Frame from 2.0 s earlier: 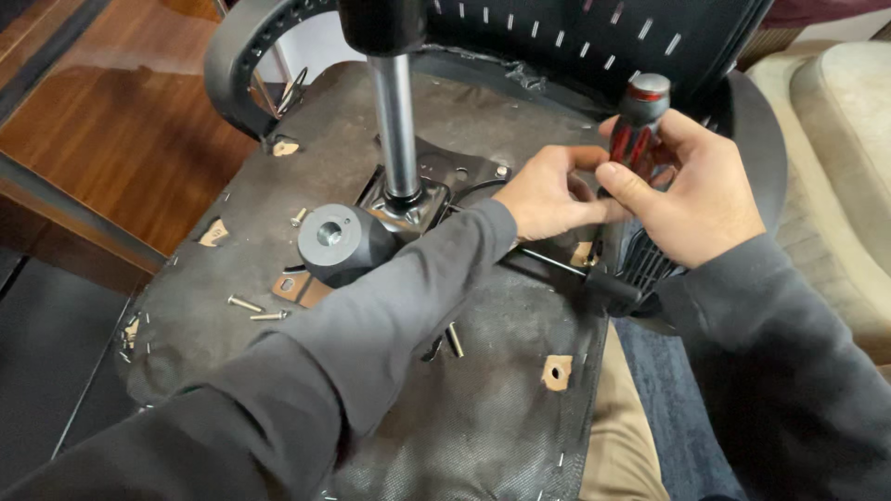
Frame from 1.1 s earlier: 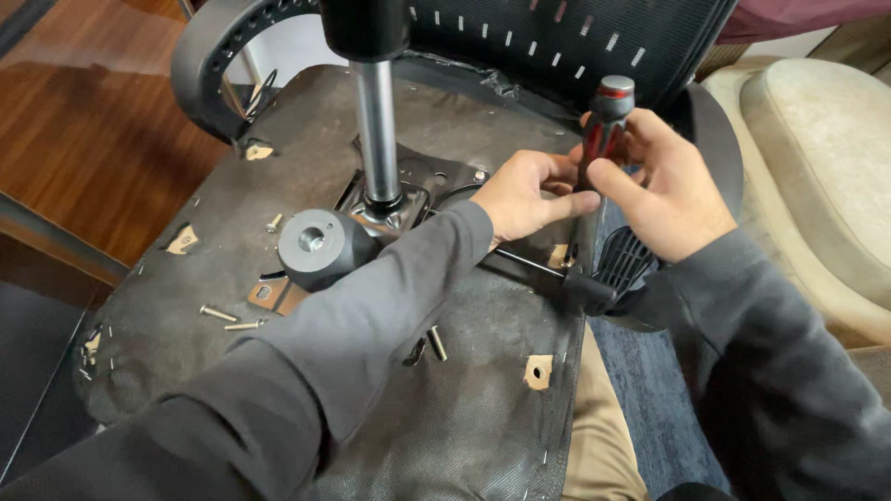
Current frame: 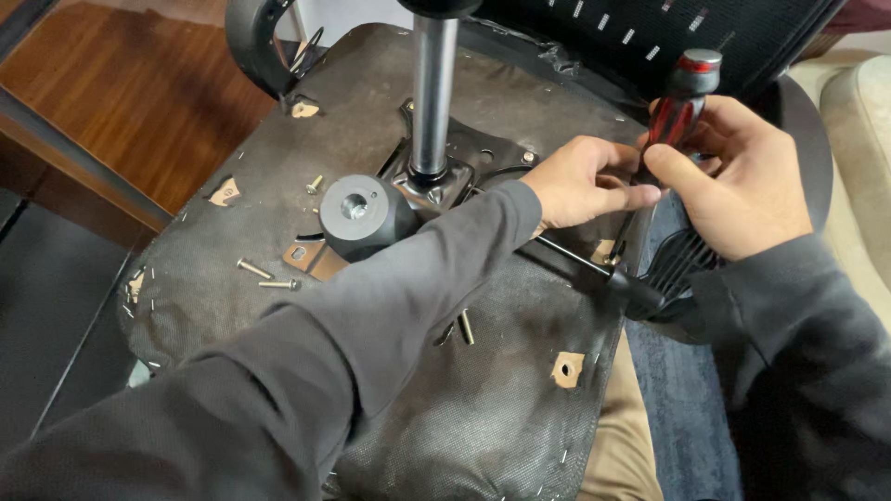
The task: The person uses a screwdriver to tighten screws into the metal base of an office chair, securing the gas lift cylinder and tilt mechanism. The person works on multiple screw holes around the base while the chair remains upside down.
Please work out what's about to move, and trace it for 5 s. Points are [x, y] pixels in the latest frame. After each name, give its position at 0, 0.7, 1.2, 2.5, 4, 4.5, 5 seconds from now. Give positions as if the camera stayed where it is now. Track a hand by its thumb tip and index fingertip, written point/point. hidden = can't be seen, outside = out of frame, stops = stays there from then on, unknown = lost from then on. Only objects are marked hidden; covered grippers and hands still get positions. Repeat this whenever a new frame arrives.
left hand: [671, 200]/[667, 181] [683, 193]/[677, 178] [652, 216]/[634, 190] [655, 200]/[652, 172] [657, 204]/[648, 179] [650, 209]/[638, 183] [673, 184]/[666, 174]
right hand: [658, 155]/[662, 115] [660, 150]/[665, 102] [645, 168]/[650, 133] [646, 162]/[653, 127] [647, 161]/[656, 112] [641, 164]/[653, 120] [654, 143]/[655, 102]

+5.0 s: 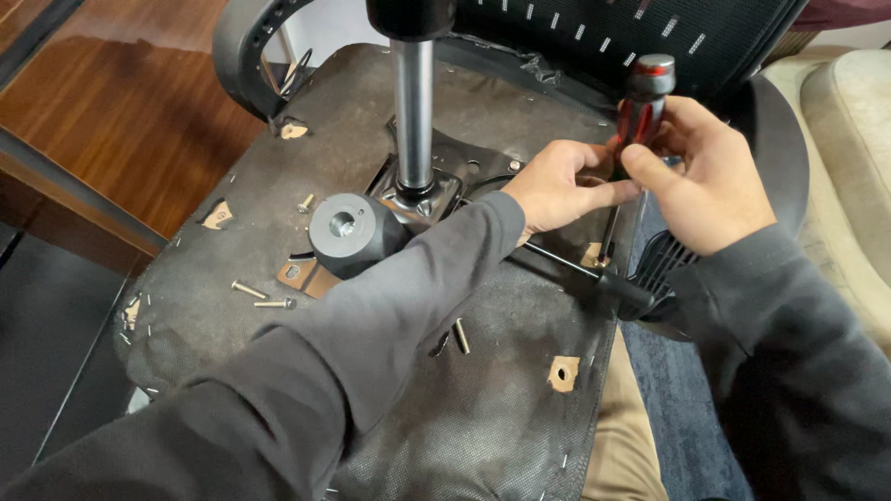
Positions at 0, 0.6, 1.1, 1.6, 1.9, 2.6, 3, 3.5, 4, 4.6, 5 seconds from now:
red and black screwdriver: [638, 129] [638, 134] [641, 129] [657, 135] [636, 133] [640, 132] [640, 131] [653, 141] [640, 141] [647, 130] [640, 131]
left hand: [648, 189]/[642, 178] [633, 213]/[612, 184] [644, 189]/[641, 170] [635, 204]/[616, 174] [634, 214]/[616, 181] [648, 201]/[641, 182] [650, 203]/[645, 187] [640, 218]/[616, 187] [629, 224]/[604, 195] [645, 205]/[626, 180] [642, 209]/[632, 177]
right hand: [625, 151]/[624, 111] [616, 167]/[623, 126] [629, 155]/[625, 109] [617, 165]/[624, 138] [625, 164]/[622, 118] [629, 159]/[627, 115] [640, 156]/[637, 113] [619, 169]/[626, 137] [614, 171]/[622, 136] [625, 154]/[625, 114] [622, 161]/[621, 113]

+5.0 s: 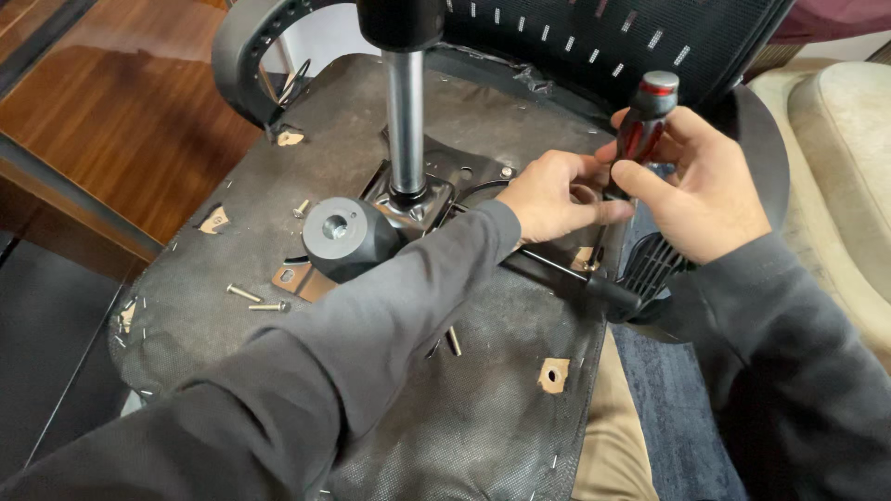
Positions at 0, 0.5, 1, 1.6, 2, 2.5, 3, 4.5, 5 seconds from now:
left hand: [638, 217]/[630, 186] [620, 230]/[600, 196] [620, 219]/[606, 196] [628, 200]/[631, 178] [631, 205]/[625, 182] [623, 217]/[611, 195] [625, 221]/[627, 185] [620, 216]/[608, 193] [625, 199]/[632, 176]
right hand: [618, 169]/[618, 123] [600, 181]/[609, 141] [605, 177]/[613, 137] [619, 168]/[614, 124] [614, 166]/[612, 127] [611, 176]/[616, 143] [624, 183]/[629, 133] [612, 176]/[620, 129] [627, 162]/[633, 113]

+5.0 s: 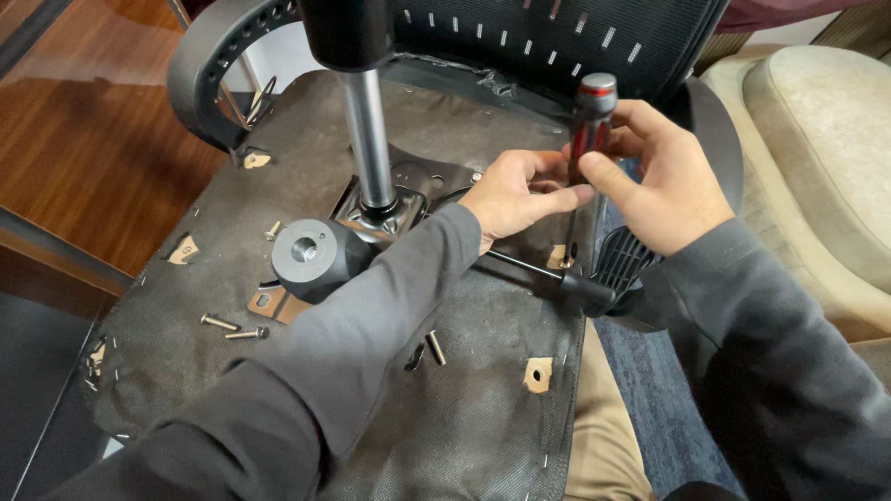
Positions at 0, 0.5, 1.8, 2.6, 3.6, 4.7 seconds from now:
left hand: [588, 198]/[593, 175] [591, 200]/[587, 177] [591, 213]/[577, 190] [585, 211]/[575, 182] [596, 196]/[592, 175] [601, 203]/[598, 178]
right hand: [585, 164]/[586, 115] [584, 158]/[581, 112] [566, 173]/[571, 127] [569, 168]/[578, 128] [584, 150]/[585, 112] [575, 151]/[580, 111]

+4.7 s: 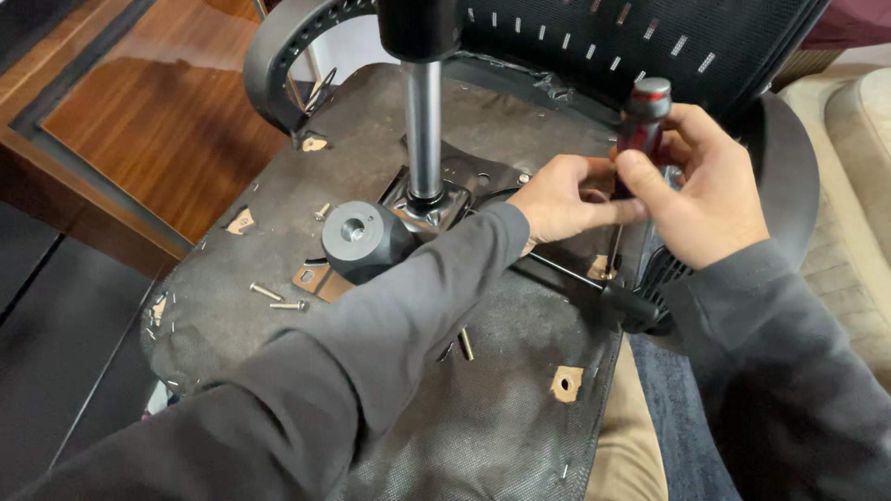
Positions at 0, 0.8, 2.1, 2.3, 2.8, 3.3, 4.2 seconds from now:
left hand: [646, 212]/[645, 187] [643, 209]/[636, 184] [636, 201]/[634, 179] [633, 214]/[623, 185] [639, 210]/[619, 195] [637, 217]/[629, 191] [635, 209]/[629, 186]
right hand: [624, 156]/[633, 117] [639, 154]/[646, 111] [632, 151]/[633, 109] [605, 166]/[618, 122] [622, 156]/[633, 107] [622, 161]/[629, 115] [637, 150]/[636, 108]

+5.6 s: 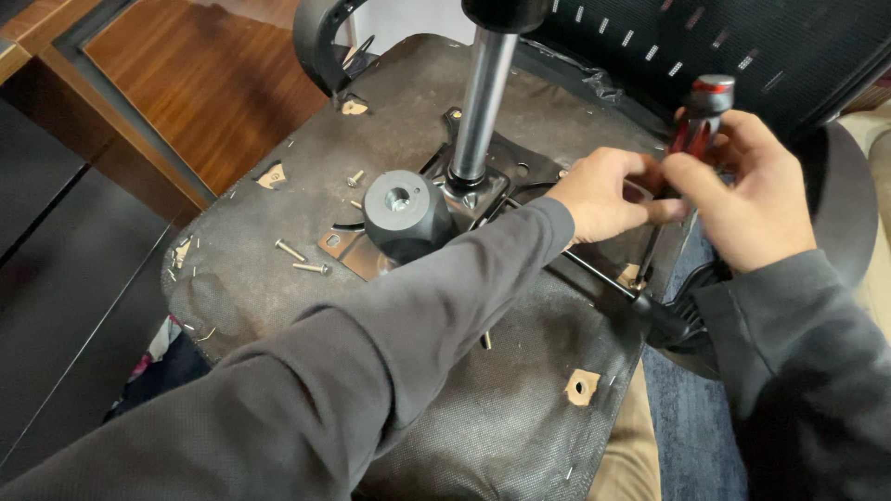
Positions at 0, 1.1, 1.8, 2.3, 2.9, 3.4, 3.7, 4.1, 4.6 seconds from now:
left hand: [684, 216]/[667, 190] [683, 209]/[677, 183] [674, 202]/[674, 187] [676, 201]/[666, 176] [674, 219]/[658, 181] [672, 220]/[651, 189] [673, 215]/[656, 189] [679, 206]/[670, 172] [669, 212]/[661, 189]
right hand: [674, 162]/[686, 122] [676, 164]/[684, 117] [667, 155]/[673, 118] [662, 145]/[677, 110] [646, 163]/[673, 127] [660, 173]/[680, 140] [662, 174]/[671, 138] [675, 162]/[683, 127] [667, 159]/[682, 126]

